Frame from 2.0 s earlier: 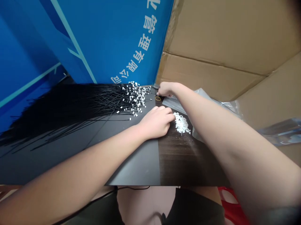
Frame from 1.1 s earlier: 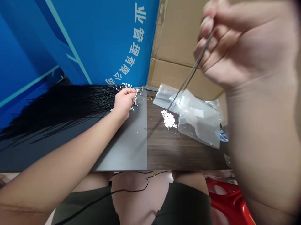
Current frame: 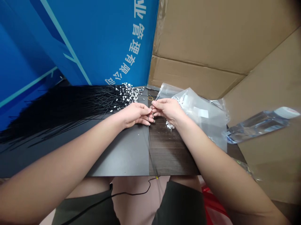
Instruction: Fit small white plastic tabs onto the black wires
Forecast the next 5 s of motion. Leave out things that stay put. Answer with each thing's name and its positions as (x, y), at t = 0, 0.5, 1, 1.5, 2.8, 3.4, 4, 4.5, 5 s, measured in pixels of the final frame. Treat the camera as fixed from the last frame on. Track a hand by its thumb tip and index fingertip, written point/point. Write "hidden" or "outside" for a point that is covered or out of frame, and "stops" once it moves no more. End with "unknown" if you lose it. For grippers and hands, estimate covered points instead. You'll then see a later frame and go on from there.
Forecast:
thin black wire: (149, 147) (148, 133) (233, 143) (176, 130) (162, 149) (164, 144) (161, 146) (160, 146) (163, 144)
thin black wire: (149, 150) (120, 143) (113, 150) stops
left hand: (153, 111)/(151, 114) (148, 114)/(144, 117) (161, 116)/(158, 116) (169, 125)/(169, 126) (156, 100)/(150, 99) (156, 99)/(152, 99) (156, 101)/(151, 105) stops
right hand: (150, 102)/(154, 106) (162, 86)/(165, 92) (212, 59)/(199, 71) (190, 66)/(179, 76) (154, 99)/(154, 101) (155, 99)/(155, 102) (152, 101)/(153, 104) (152, 100)/(154, 103) (153, 101)/(155, 101)

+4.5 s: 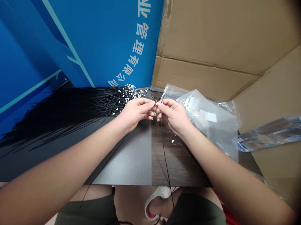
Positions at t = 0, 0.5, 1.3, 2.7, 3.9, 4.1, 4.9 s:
left hand: (159, 103)/(155, 107) (161, 103)/(156, 108) (160, 106)/(155, 110) (154, 102)/(151, 104) (154, 100)/(151, 103) (153, 101)/(151, 104) (154, 104)/(152, 107)
right hand: (157, 104)/(158, 106) (157, 104)/(159, 104) (157, 103)/(157, 103) (154, 106)/(156, 108) (156, 108)/(150, 107) (152, 109)/(151, 110) (152, 109)/(154, 113)

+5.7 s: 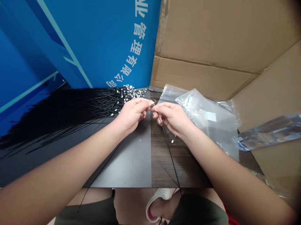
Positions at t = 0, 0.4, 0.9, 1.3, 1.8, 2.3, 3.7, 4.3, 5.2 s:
thin black wire: (171, 155) (170, 154) (170, 154) (170, 154) (165, 153) (145, 156) (137, 148) (137, 149) (136, 152)
left hand: (155, 104)/(152, 106) (155, 103)/(152, 105) (154, 104)/(152, 107) (155, 104)/(152, 107) (154, 103)/(150, 107) (157, 104)/(153, 110) stops
right hand: (153, 108)/(154, 111) (153, 107)/(155, 112) (154, 107)/(155, 110) (153, 107)/(155, 111) (156, 105)/(153, 104) (158, 105)/(153, 107) stops

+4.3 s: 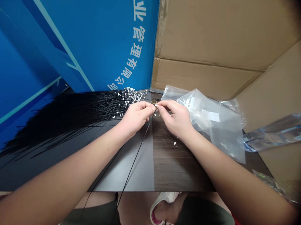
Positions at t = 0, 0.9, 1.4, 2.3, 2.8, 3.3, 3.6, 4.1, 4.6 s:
thin black wire: (139, 152) (138, 154) (139, 155) (132, 155) (130, 155) stops

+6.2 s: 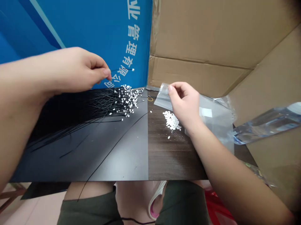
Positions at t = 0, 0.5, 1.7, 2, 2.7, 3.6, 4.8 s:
thin black wire: (111, 152) (110, 153) hidden hidden hidden (218, 141) (158, 143)
left hand: (109, 73)/(105, 78) (143, 110)/(138, 113) (162, 108)/(158, 116) (169, 123)/(165, 125) (169, 124)/(165, 127) (168, 126)/(167, 126) (153, 105)/(148, 104)
right hand: (170, 87)/(168, 91) (167, 92)/(166, 96) (178, 86)/(178, 93) (182, 90)/(178, 96) (174, 82)/(170, 90) (177, 76)/(172, 86) (151, 104)/(151, 108)

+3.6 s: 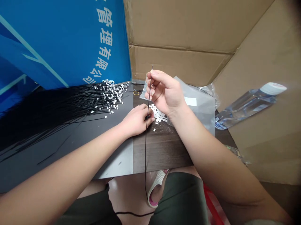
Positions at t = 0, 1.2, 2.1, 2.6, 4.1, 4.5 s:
thin black wire: (146, 130) (140, 141) (143, 143) (144, 143) (146, 140) (147, 140)
left hand: (153, 119)/(152, 120) (133, 100)/(129, 98) (131, 99)/(129, 97) (131, 98)/(129, 97) (125, 94)/(126, 96) (128, 96)/(128, 99)
right hand: (148, 65)/(148, 77) (131, 98)/(132, 102) (132, 101)/(133, 102) (133, 101)/(133, 102) (127, 101)/(133, 103) (125, 101)/(131, 104)

